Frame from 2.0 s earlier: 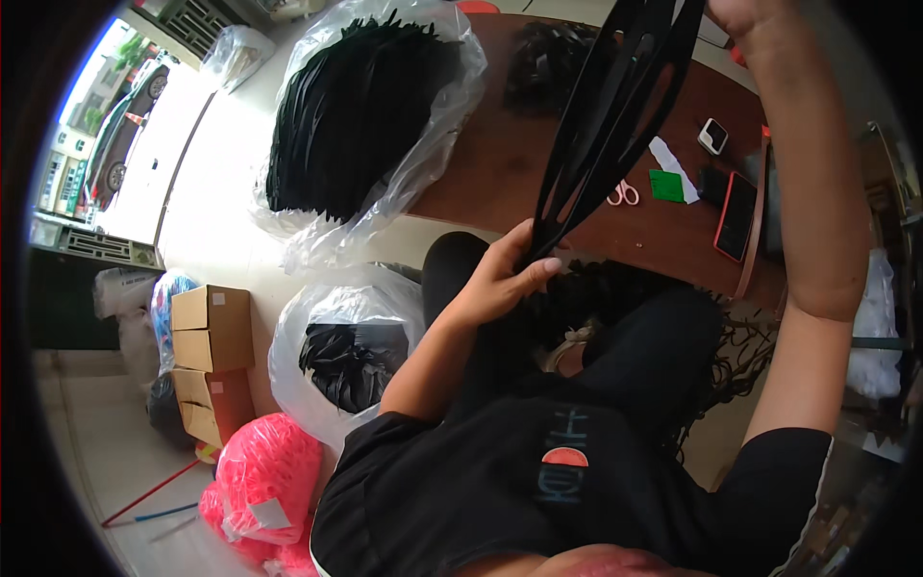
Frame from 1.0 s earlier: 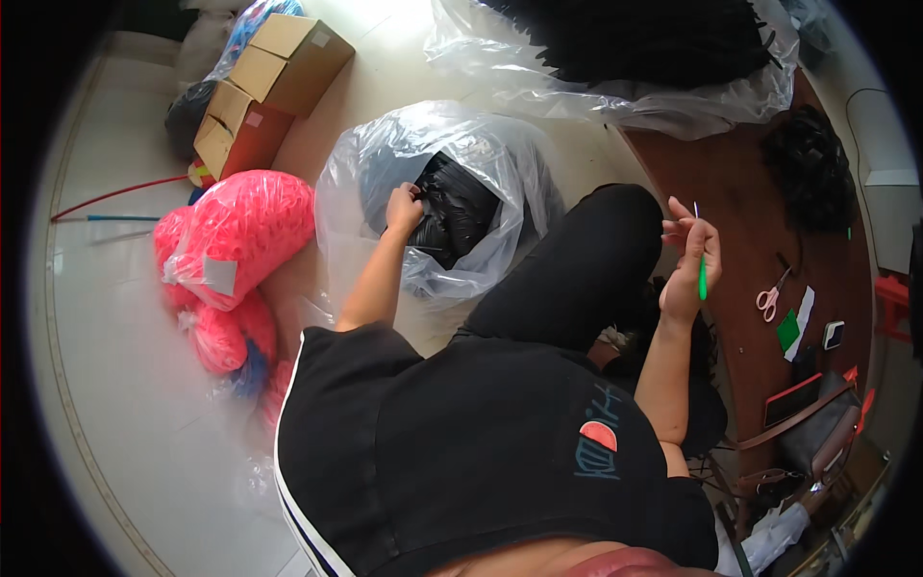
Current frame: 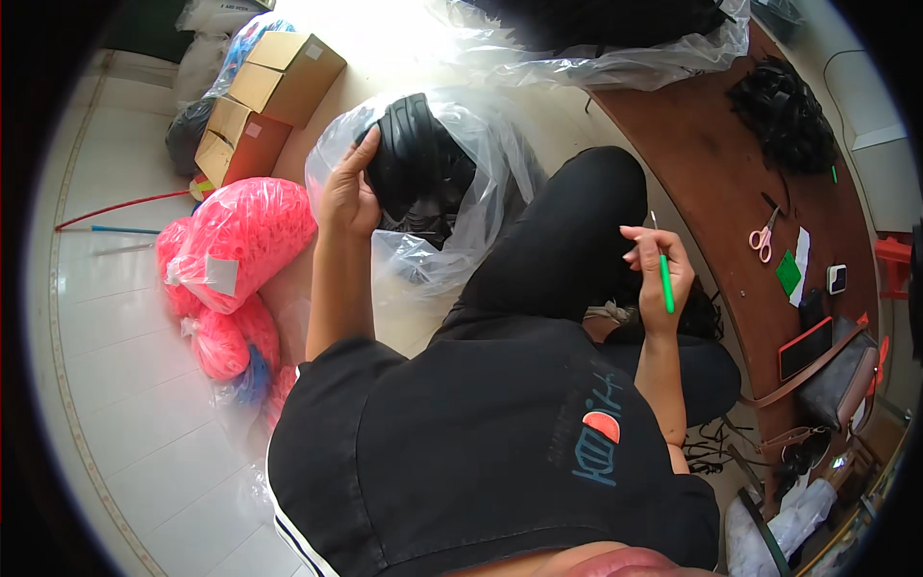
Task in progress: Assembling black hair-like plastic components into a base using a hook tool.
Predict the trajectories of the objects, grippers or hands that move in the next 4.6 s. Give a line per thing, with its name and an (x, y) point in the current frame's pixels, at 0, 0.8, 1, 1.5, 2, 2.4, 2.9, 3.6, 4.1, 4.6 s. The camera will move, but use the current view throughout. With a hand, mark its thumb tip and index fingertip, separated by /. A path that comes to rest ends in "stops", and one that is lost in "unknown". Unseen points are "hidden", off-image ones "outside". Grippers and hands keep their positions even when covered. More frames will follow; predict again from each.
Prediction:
green-handled hook tool: (665, 277) (707, 376) (714, 424) (744, 553) (753, 527) (826, 476) (721, 535) (705, 447) (717, 436) (710, 439)
black slitted plastic sheet: (415, 156) (630, 324) (663, 371) (710, 474) (775, 546) (824, 456) (715, 465) (727, 421) (803, 456) (802, 459)
left hand: (372, 131)/(385, 122) (574, 199)/(579, 182) (574, 220)/(563, 196) (689, 377)/(732, 337) (673, 413)/(694, 408) (717, 277)/(700, 266) (628, 509)/(641, 504) (661, 318)/(656, 318) (699, 382)/(706, 374) (698, 385)/(705, 376)
right hand: (646, 240)/(640, 243) (712, 324)/(708, 351) (736, 364)/(725, 400) (755, 484)/(755, 522) (733, 478)/(753, 504) (816, 422)/(827, 454) (710, 508)/(710, 523) (718, 425)/(716, 418) (717, 407)/(717, 409) (712, 407)/(712, 410)

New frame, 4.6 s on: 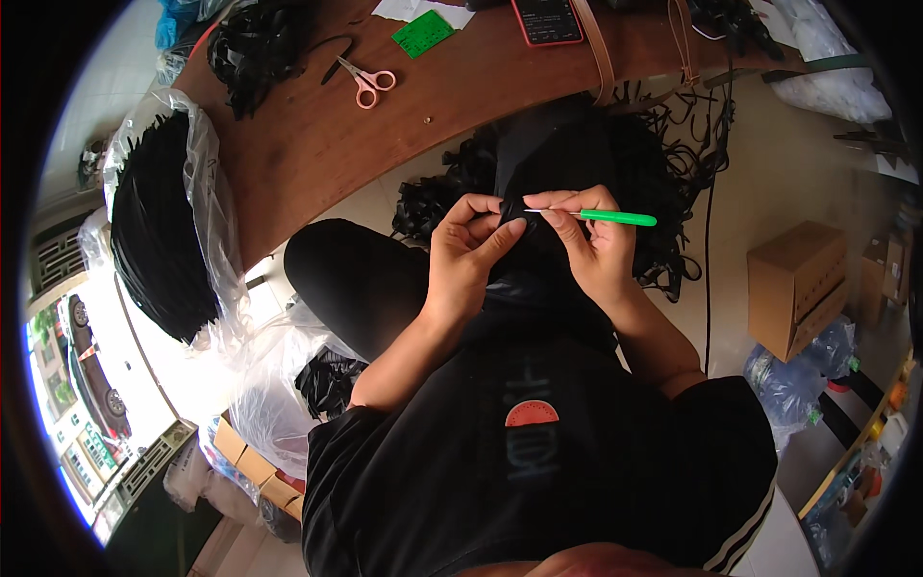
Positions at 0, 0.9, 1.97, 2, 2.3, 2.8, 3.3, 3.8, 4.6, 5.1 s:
green-handled hook tool: (606, 216) (604, 202) (800, 163) (791, 160) (672, 174) (610, 224) (673, 186) (758, 144) (615, 245) (589, 276)
black slitted plastic sheet: (548, 188) (550, 182) (552, 195) (553, 196) (552, 202) (550, 196) (554, 197) stops
left hand: (516, 225)/(509, 208) (514, 218)/(507, 205) (481, 228)/(486, 222) (485, 235)/(492, 229) (509, 237)/(515, 226) (526, 234)/(528, 221) (502, 229)/(499, 217) (490, 247)/(494, 239) (530, 250)/(527, 234) (528, 249)/(526, 225)
right hand: (550, 211)/(560, 207) (548, 200)/(561, 201) (780, 132)/(778, 136) (767, 128)/(764, 132) (630, 166)/(627, 167) (563, 219)/(570, 220) (651, 162)/(649, 159) (727, 121)/(724, 124) (569, 238)/(577, 240) (558, 241)/(568, 238)

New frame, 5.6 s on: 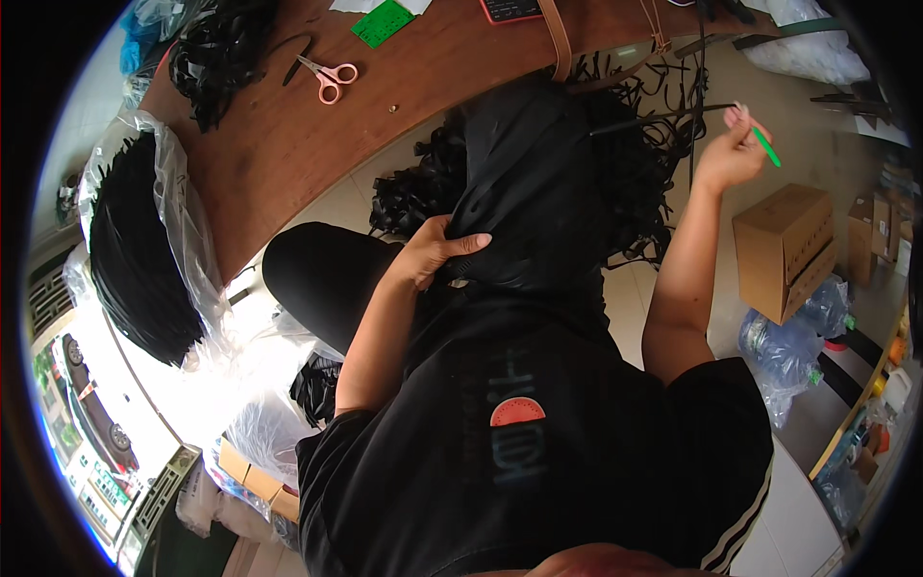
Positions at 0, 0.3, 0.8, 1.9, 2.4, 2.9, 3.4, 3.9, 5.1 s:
green-handled hook tool: (763, 143) (746, 118) (610, 225) (749, 149) (611, 223) (609, 231) (604, 247) (801, 171) (692, 261)
black slitted plastic sheet: (526, 188) (527, 189) (532, 184) (522, 187) (529, 185) (528, 188) (530, 183) (522, 179) (556, 182)
thin black scrap strip: (666, 117) (696, 118) hidden hidden hidden hidden hidden hidden hidden
left hand: (485, 234)/(479, 226) (489, 247)/(488, 232) (521, 229)/(520, 219) (472, 242)/(470, 232) (515, 218)/(517, 209) (514, 219)/(515, 212) (516, 215)/(518, 210) (460, 205)/(459, 199) (475, 154)/(484, 148)
right hand: (751, 114)/(748, 116) (722, 101)/(719, 105) (561, 220)/(570, 222) (715, 117)/(716, 123) (562, 224)/(568, 222) (560, 229)/(566, 227) (555, 233)/(567, 232) (793, 136)/(789, 137) (668, 204)/(692, 233)

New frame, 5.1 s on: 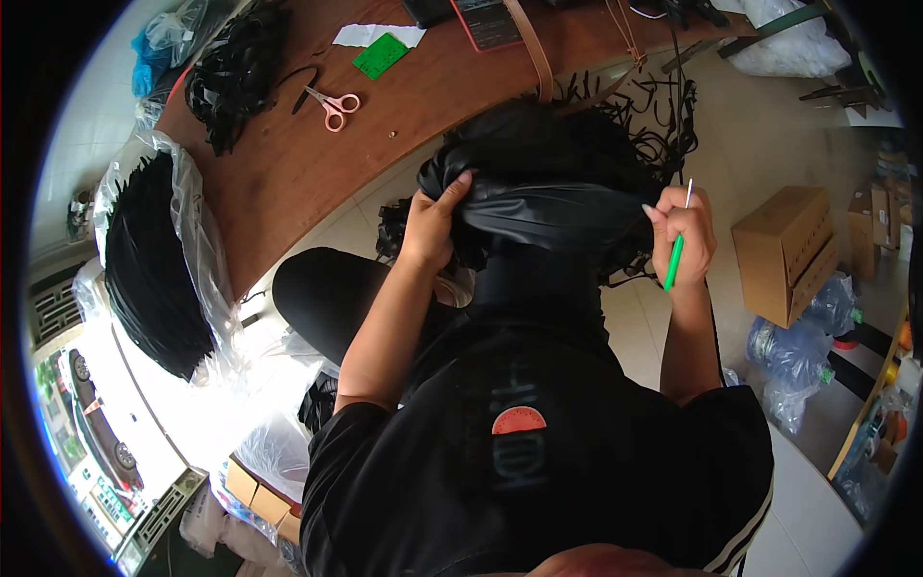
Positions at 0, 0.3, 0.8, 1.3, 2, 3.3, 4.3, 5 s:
green-handled hook tool: (675, 255) (649, 265) (609, 212) (613, 150) (568, 219) (786, 100) (571, 235) (761, 128)
black slitted plastic sheet: (541, 195) (530, 206) (512, 211) (518, 201) (507, 197) (511, 205) stops
left hand: (466, 175)/(475, 170) (468, 217)/(474, 214) (485, 258)/(487, 239) (467, 220)/(471, 210) (486, 244)/(484, 223) (447, 241)/(447, 224) (495, 252)/(493, 232) (450, 249)/(448, 233)
right hand: (647, 205)/(672, 228) (607, 255)/(633, 259) (578, 194)/(579, 187) (569, 127)/(580, 128) (523, 225)/(526, 220) (756, 79)/(753, 80) (527, 237)/(534, 233) (734, 104)/(733, 106)

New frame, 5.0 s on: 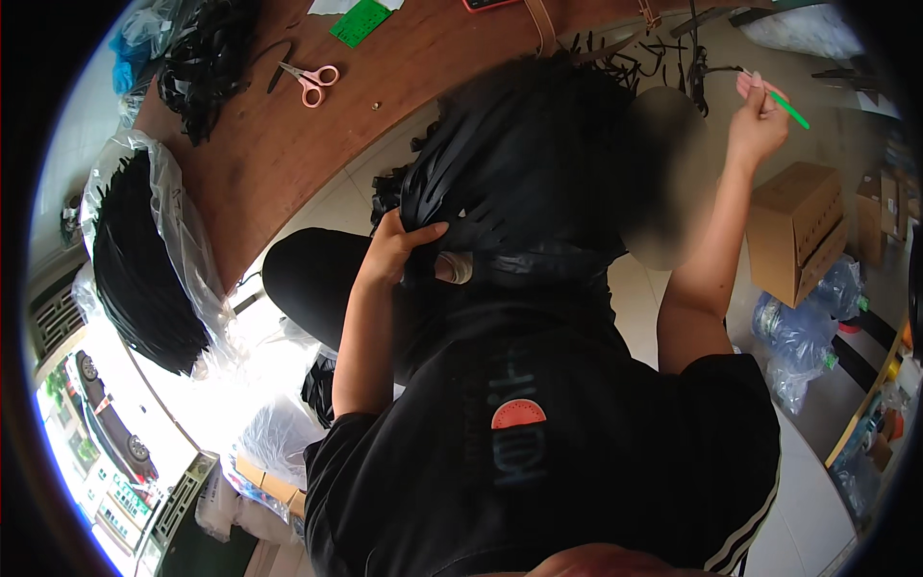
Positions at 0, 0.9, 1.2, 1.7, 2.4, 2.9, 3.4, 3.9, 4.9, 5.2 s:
green-handled hook tool: (785, 105) (618, 150) (617, 148) (623, 115) (684, 148) (684, 147) (699, 156) (607, 172) (588, 166) (581, 185)
black slitted plastic sheet: (512, 173) (520, 174) (532, 171) (531, 175) (542, 171) (537, 167) (550, 157) (534, 158) stops
left hand: (444, 226)/(442, 208) (425, 235)/(402, 200) (481, 188)/(481, 170) (462, 220)/(470, 230) (441, 223)/(441, 224) (501, 192)/(480, 167) (552, 206)/(534, 177) (526, 177)/(522, 174) (520, 178)/(516, 176) (521, 178)/(518, 184)
right hand: (756, 77)/(754, 78) (587, 130)/(576, 124) (579, 136)/(571, 131) (602, 89)/(596, 103) (648, 114)/(668, 128) (647, 111)/(667, 124) (655, 114)/(683, 126) (565, 165)/(554, 169) (544, 163)/(545, 168) (540, 172)/(543, 171)

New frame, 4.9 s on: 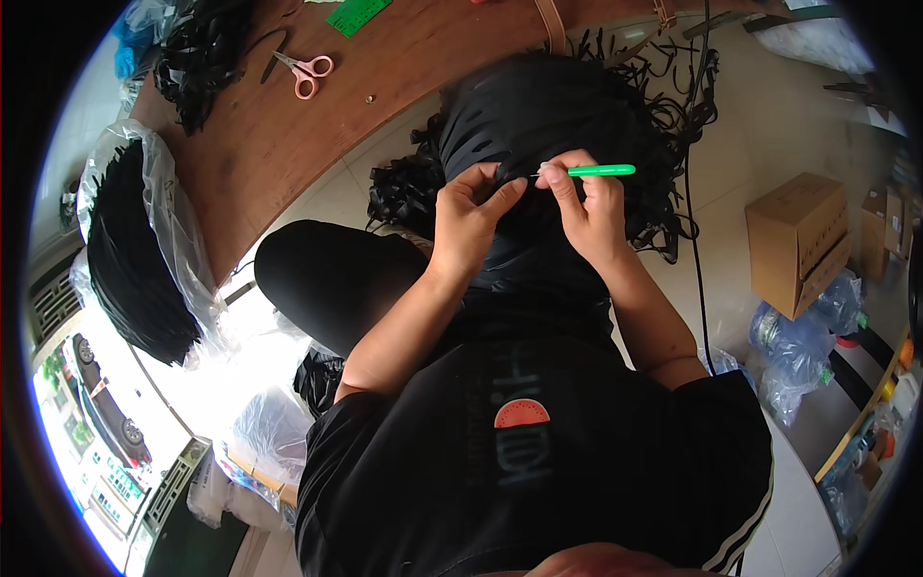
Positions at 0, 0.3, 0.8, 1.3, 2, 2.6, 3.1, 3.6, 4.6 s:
green-handled hook tool: (594, 172) (586, 192) (597, 179) (596, 189) (573, 227) (682, 220) (614, 201) (606, 178) (680, 110)
black slitted plastic sheet: (538, 159) (536, 156) (537, 155) (538, 155) (538, 157) (541, 177) (536, 181) (539, 172) (517, 167)
left hand: (521, 181)/(518, 177) (523, 180)/(520, 186) (529, 183)/(526, 178) (515, 170)/(516, 175) (509, 170)/(514, 165) (492, 163)/(505, 157) (451, 180)/(442, 169) (453, 189)/(447, 188) (449, 213)/(467, 212)
right hand: (548, 166)/(549, 171) (543, 176)/(546, 175) (550, 170)/(551, 170) (551, 178)/(547, 186) (535, 182)/(552, 185) (638, 162)/(658, 167) (583, 164)/(580, 150) (584, 147)/(590, 130) (667, 85)/(672, 71)

